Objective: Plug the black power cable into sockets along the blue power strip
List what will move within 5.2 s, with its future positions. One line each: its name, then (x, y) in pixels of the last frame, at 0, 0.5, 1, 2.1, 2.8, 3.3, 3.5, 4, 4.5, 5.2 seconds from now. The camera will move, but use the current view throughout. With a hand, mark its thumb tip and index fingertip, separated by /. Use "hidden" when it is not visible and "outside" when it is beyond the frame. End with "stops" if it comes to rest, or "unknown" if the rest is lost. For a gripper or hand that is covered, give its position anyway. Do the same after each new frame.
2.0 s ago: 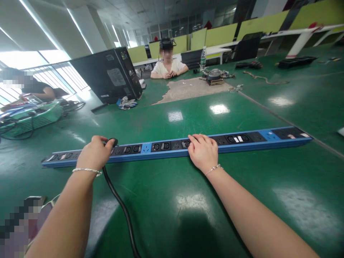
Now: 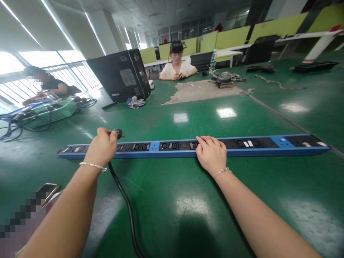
black power cable with plug: (123, 192) (138, 197) (145, 198) (152, 200) (166, 202) (175, 203) (178, 203) (181, 202) (184, 203) (254, 208)
left hand: (116, 133)/(111, 135) (152, 143)/(147, 146) (155, 143)/(150, 144) (155, 135)/(148, 137) unknown
right hand: (200, 145)/(197, 139) (200, 145)/(197, 139) (200, 145)/(197, 139) (200, 145)/(197, 139) (200, 145)/(197, 139) (200, 145)/(197, 139) (200, 145)/(197, 139) (188, 146)/(188, 139) (183, 146)/(182, 145) (235, 140)/(233, 136)

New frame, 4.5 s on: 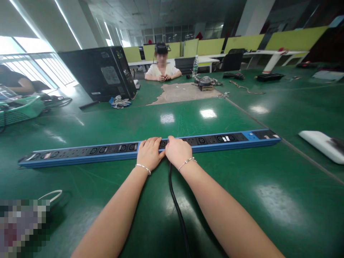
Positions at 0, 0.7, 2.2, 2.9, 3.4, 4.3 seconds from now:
black power cable with plug: (174, 197) (232, 193) (230, 193) (269, 194) (266, 192) (281, 194)
right hand: (170, 143)/(170, 143) (216, 135)/(213, 132) (217, 135)/(216, 130) (248, 133)/(248, 131) (243, 136)/(243, 133) (261, 131)/(264, 132)

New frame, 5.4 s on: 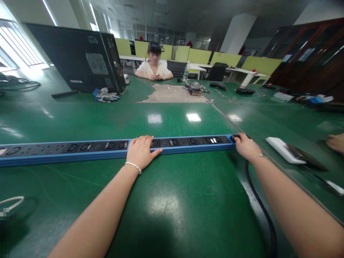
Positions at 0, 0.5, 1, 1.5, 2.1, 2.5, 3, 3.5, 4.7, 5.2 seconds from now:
black power cable with plug: (252, 188) (254, 186) (250, 189) (247, 190) (246, 190) (242, 189) (238, 186) hidden (218, 190) (219, 189)
right hand: (235, 138)/(237, 136) (243, 133)/(243, 132) (231, 135)/(230, 135) (227, 138)/(229, 137) (227, 138)/(229, 137) (227, 138)/(229, 137) (227, 137)/(228, 141) unknown

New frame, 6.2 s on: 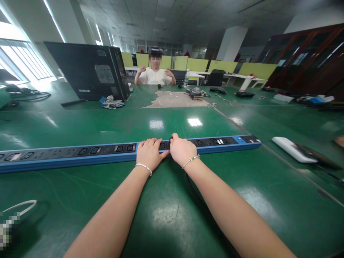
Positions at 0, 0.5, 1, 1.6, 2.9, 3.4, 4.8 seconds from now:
black power cable with plug: (195, 191) (188, 193) (188, 196) (178, 178) (130, 198) (135, 199) (97, 209)
left hand: (167, 150)/(162, 140) (162, 149)/(162, 140) (166, 150)/(162, 140) (177, 142)/(173, 139) (140, 140)/(137, 142) (144, 143)/(139, 143) (105, 144)/(100, 145)
right hand: (172, 140)/(173, 141) (168, 142)/(169, 143) (170, 144)/(171, 142) (186, 144)/(181, 139) (185, 144)/(181, 138) (185, 144)/(181, 138) (176, 150)/(174, 142)

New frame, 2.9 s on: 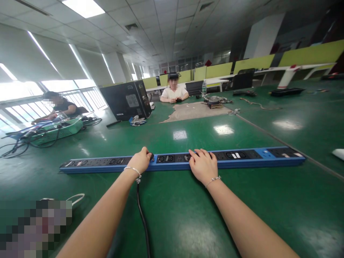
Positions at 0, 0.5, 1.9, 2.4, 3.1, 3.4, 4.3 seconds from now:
black power cable with plug: (139, 204) (143, 206) (117, 210) (119, 210) (109, 210) (112, 210) (142, 211)
left hand: (150, 153)/(149, 155) (154, 155)/(150, 155) (126, 156)/(123, 157) (128, 157)/(125, 158) (113, 150)/(109, 152) (117, 150)/(113, 152) (153, 154)/(149, 153)
right hand: (193, 157)/(189, 151) (193, 157)/(189, 151) (182, 164)/(181, 155) stops

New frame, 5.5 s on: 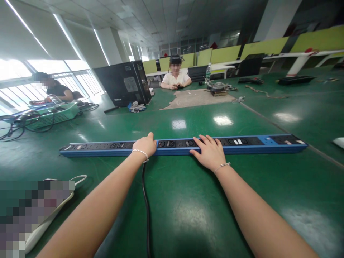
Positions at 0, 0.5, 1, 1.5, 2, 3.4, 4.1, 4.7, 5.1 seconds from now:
black power cable with plug: (145, 193) (162, 190) (173, 190) (174, 190) (177, 187) (241, 195) (265, 190) (291, 200) (290, 202)
left hand: (156, 141)/(152, 140) (173, 133)/(169, 133) (180, 137)/(176, 136) (182, 139)/(179, 138) (171, 143)/(170, 138) (175, 149)/(170, 139) stops
right hand: (192, 150)/(194, 138) (191, 149)/(194, 138) (191, 150)/(194, 138) (191, 150)/(194, 138) (177, 143)/(179, 140) (221, 139)/(223, 138) (243, 123)/(242, 120) (260, 135)/(259, 133) (259, 136)/(258, 135)

